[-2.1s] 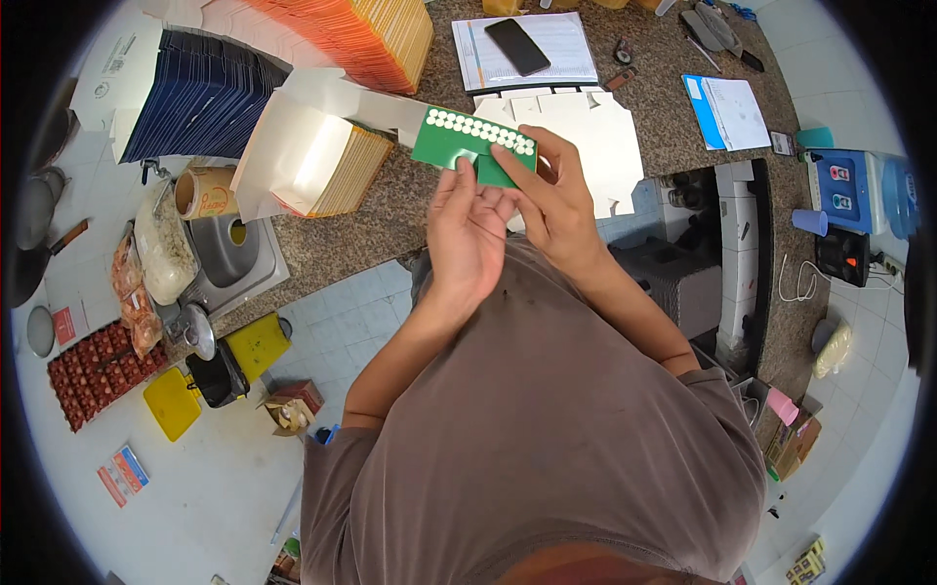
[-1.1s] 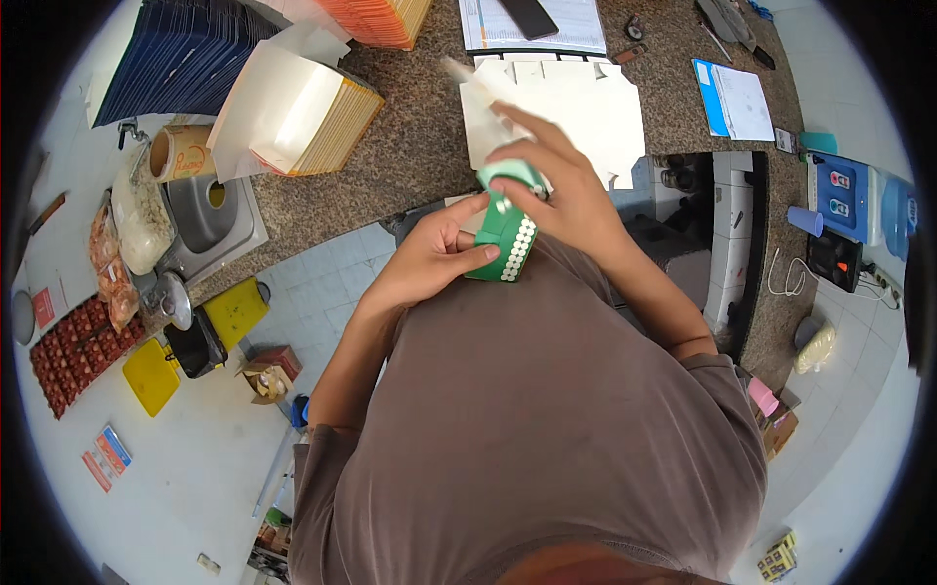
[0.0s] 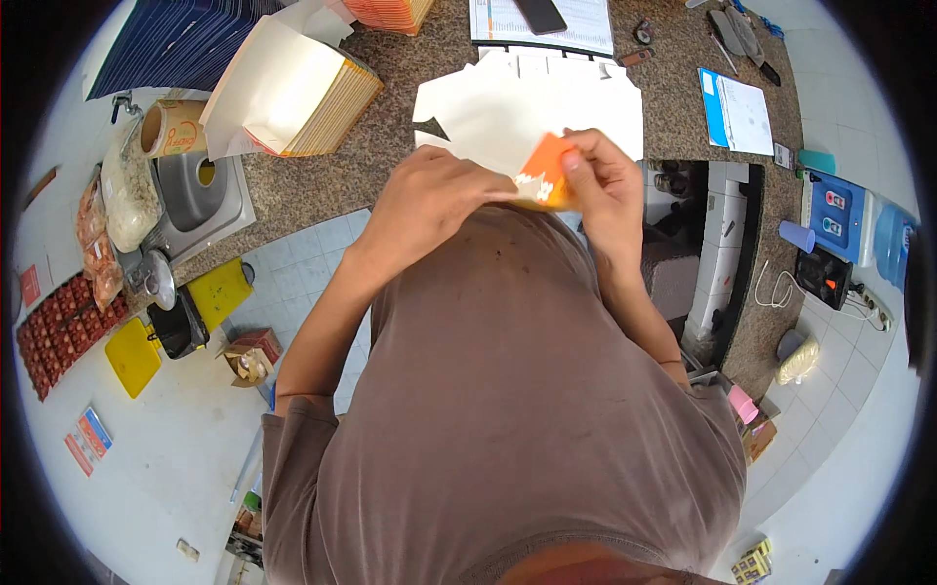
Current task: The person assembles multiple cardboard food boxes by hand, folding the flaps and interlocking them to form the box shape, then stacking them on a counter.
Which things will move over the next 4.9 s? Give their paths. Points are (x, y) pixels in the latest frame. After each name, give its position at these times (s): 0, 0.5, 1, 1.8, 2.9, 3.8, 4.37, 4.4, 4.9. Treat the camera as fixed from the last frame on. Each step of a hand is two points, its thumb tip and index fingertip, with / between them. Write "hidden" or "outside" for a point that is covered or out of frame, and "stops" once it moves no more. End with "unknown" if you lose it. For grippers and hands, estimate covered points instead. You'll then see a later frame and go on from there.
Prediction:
yellow, green and orange cardboard food box: (512, 164) (471, 205) (486, 143) (429, 93) (261, 86) (277, 83) stops
yellow, green and orange cardboard food box: (574, 95) (574, 95) (574, 95) (574, 95) (574, 95) (574, 95) (574, 95) (574, 95) (525, 106)
left hand: (489, 191)/(502, 177) (491, 212)/(500, 224) (466, 117)/(490, 108) (472, 110)/(503, 94) (303, 151)/(300, 143) (308, 153)/(305, 143) (318, 148)/(318, 134) (319, 147)/(318, 133) (332, 187)/(322, 177)
right hand: (558, 158)/(550, 149) (514, 174)/(510, 163) (527, 155)/(529, 112) (494, 135)/(498, 105) (287, 128)/(298, 111) (288, 132)/(294, 122) (254, 152)/(279, 124) (252, 154)/(278, 123) (482, 125)/(520, 106)

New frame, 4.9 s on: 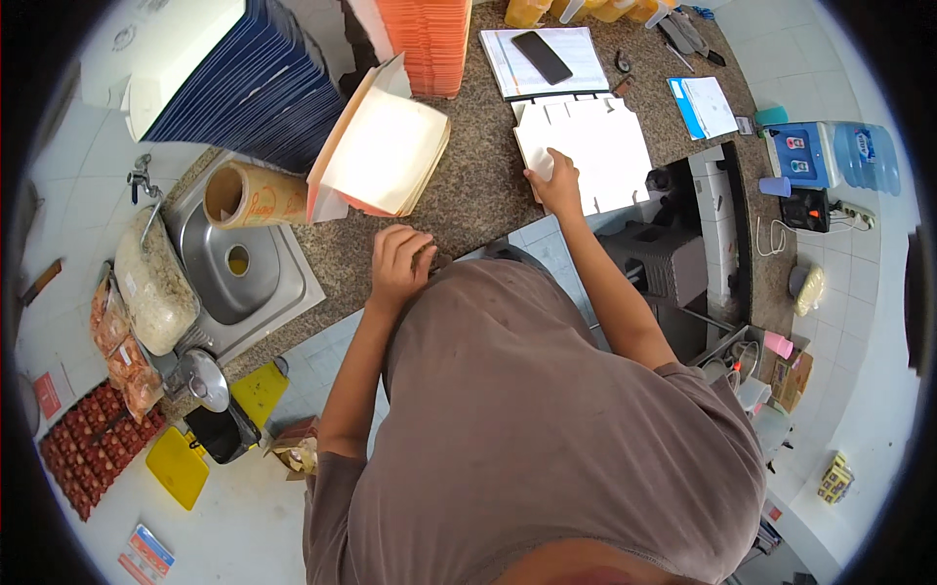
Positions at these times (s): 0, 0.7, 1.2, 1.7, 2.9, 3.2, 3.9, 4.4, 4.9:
yellow, green and orange cardboard food box: (583, 151) (583, 153) (577, 179) (609, 192) (583, 244) (580, 232) (569, 223) (598, 149) (602, 210)
left hand: (432, 245)/(427, 236) (556, 198)/(543, 182) (463, 207)/(451, 183) (561, 176)/(551, 157) (594, 265)/(594, 243) (602, 270)/(597, 233) (599, 256)/(571, 212) (610, 229)/(558, 169) (570, 243)/(572, 228)
right hand: (525, 172)/(551, 149) (588, 162)/(586, 158) (639, 148)/(633, 123) (629, 225)/(620, 208) (602, 254)/(587, 244) (599, 235)/(589, 227) (604, 259)/(593, 225) (691, 152)/(653, 129) (655, 202)/(641, 200)

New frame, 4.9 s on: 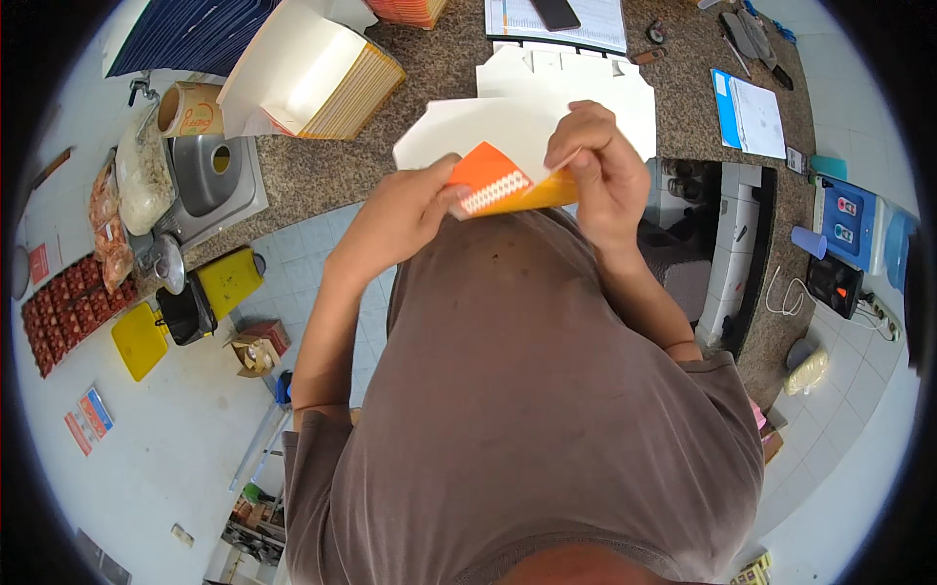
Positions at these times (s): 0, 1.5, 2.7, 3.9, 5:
yellow, green and orange cardboard food box: (505, 161) (388, 153) (344, 176) (255, 70) (284, 59)
yellow, green and orange cardboard food box: (571, 85) (571, 85) (571, 85) (571, 85) (569, 113)
left hand: (461, 194)/(474, 179) (407, 112)/(431, 82) (322, 182)/(320, 148) (330, 136)/(329, 127) (406, 171)/(404, 152)
right hand: (562, 158)/(552, 155) (467, 171)/(449, 96) (421, 221)/(436, 200) (302, 111)/(312, 98) (523, 108)/(540, 96)

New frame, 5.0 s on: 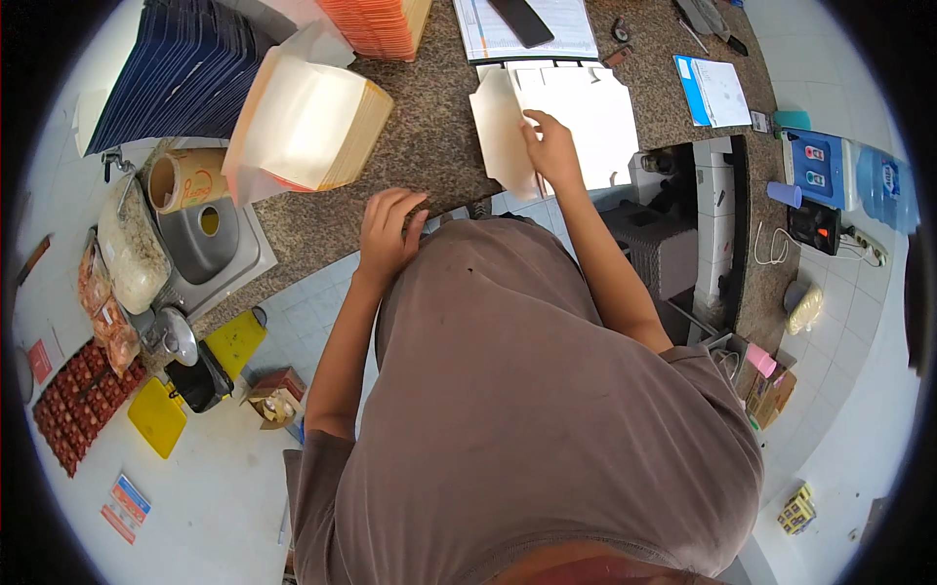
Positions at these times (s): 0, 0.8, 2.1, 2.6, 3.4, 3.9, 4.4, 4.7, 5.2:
yellow, green and orange cardboard food box: (556, 126) (548, 124) (487, 164) (522, 161) (454, 119) (455, 119) (516, 185) (488, 210) (481, 190)
left hand: (425, 212)/(421, 194) (475, 205)/(469, 189) (382, 204)/(373, 179) (473, 169)/(470, 157) (516, 163)/(544, 141) (512, 168)/(537, 142) (531, 255)/(539, 241) (541, 267)/(544, 242) (533, 245)/(513, 191)
right hand: (515, 129)/(527, 113) (470, 144)/(503, 91) (609, 109)/(627, 70) (562, 225)/(526, 228) (563, 179)/(555, 145) (550, 184)/(553, 152) (560, 191)/(546, 180) (539, 233)/(518, 221) (536, 275)/(519, 226)

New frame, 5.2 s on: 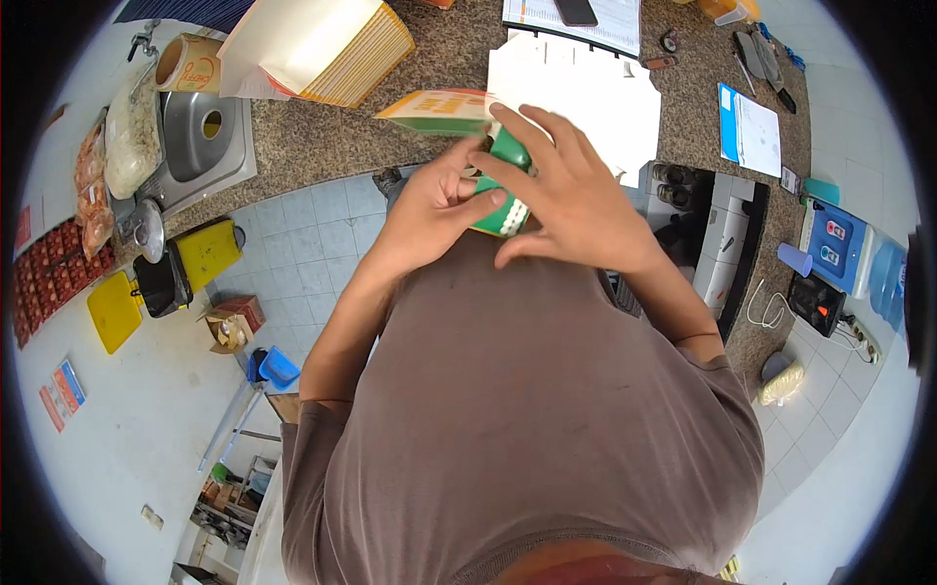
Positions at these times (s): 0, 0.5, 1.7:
yellow, green and orange cardboard food box: (471, 139) (538, 90) (481, 178)
left hand: (504, 198)/(500, 139) (497, 172)/(482, 111) (509, 183)/(527, 173)
right hand: (499, 232)/(492, 169) (666, 114)/(634, 84) (513, 164)/(497, 138)

